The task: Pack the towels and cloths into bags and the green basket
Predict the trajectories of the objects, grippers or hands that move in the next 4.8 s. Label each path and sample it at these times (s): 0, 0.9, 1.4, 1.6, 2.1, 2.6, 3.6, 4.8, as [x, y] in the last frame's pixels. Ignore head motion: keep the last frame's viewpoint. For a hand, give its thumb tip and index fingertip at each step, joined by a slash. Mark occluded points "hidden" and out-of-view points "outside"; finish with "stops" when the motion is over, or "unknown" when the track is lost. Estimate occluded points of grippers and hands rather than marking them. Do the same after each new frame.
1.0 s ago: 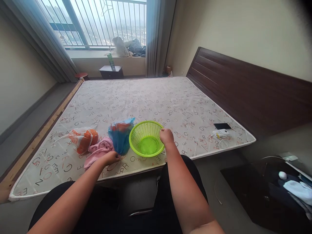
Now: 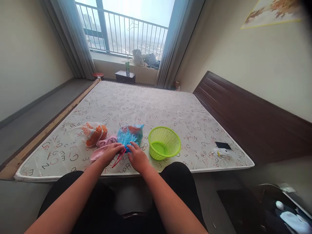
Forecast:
blue drawstring bag: [130, 137] [133, 140] [135, 137] stops
left hand: [125, 146]/[122, 151] [132, 151]/[131, 154] [130, 145]/[129, 147] [132, 146]/[131, 148] [134, 149]/[132, 148] [128, 144]/[127, 145] [133, 150]/[134, 148] [125, 143]/[120, 141]
right hand: [129, 153]/[126, 145] [134, 154]/[131, 146] [136, 148]/[133, 147] [133, 150]/[134, 147] [135, 148]/[136, 149] [140, 145]/[140, 146] [136, 146]/[137, 148] [139, 144]/[139, 146]

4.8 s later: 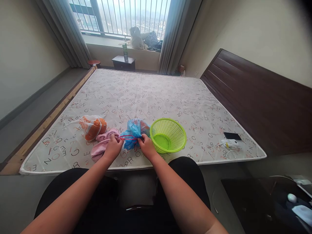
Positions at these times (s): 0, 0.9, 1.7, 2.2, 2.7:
left hand: [123, 138]/[119, 135] [133, 147]/[132, 148] [128, 147]/[131, 148] [133, 146]/[133, 147] [129, 144]/[130, 145]
right hand: [138, 139]/[139, 141] [136, 142]/[137, 144] [132, 144]/[134, 146] [133, 146]/[135, 146] [135, 144]/[135, 143]

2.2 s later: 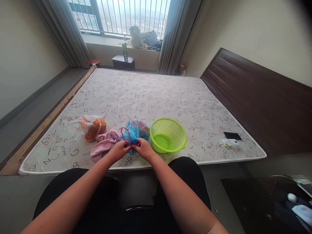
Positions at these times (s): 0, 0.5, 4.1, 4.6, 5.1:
blue drawstring bag: [136, 132] [135, 132] [128, 137] [129, 134] [131, 138]
left hand: [132, 146]/[132, 147] [129, 144]/[130, 145] [115, 132]/[110, 129] [134, 146]/[135, 144] [133, 156]/[132, 155]
right hand: [133, 146]/[134, 146] [135, 144]/[134, 143] [140, 137]/[139, 139] [138, 136]/[138, 137] [147, 131]/[147, 133]

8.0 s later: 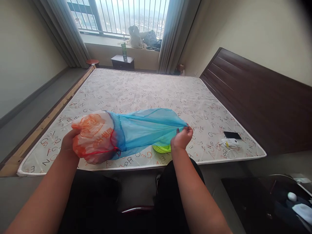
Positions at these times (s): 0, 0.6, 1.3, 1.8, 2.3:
blue drawstring bag: [145, 129] [139, 146] [137, 168] [136, 165] [135, 159]
plastic bag with light blue cloth: [95, 137] [77, 124] [110, 115] [126, 111] [126, 111]
left hand: [83, 130]/[85, 127] [60, 125]/[68, 116] unknown
right hand: [185, 126]/[185, 125] [184, 126]/[185, 127] [138, 158]/[140, 157] [133, 145]/[130, 146] [139, 134]/[137, 132]

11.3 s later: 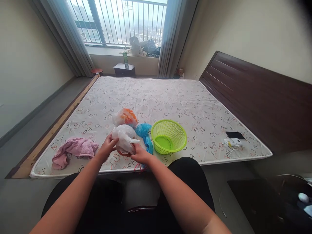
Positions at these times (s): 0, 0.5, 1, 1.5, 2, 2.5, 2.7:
plastic bag with orange-brown cloth: [125, 140] [128, 148] [131, 153] [129, 154] [129, 155] [131, 157] [131, 151]
left hand: [119, 138]/[117, 133] [123, 142]/[124, 141] [132, 149]/[131, 144] [120, 142]/[122, 142] [123, 143]/[126, 142] [129, 147]/[133, 145] [121, 139]/[123, 137]
right hand: [130, 156]/[128, 141] [134, 147]/[132, 136] [134, 146]/[132, 142] [139, 142]/[136, 140] [135, 146]/[135, 138] [135, 145]/[135, 145] [138, 139]/[139, 140]

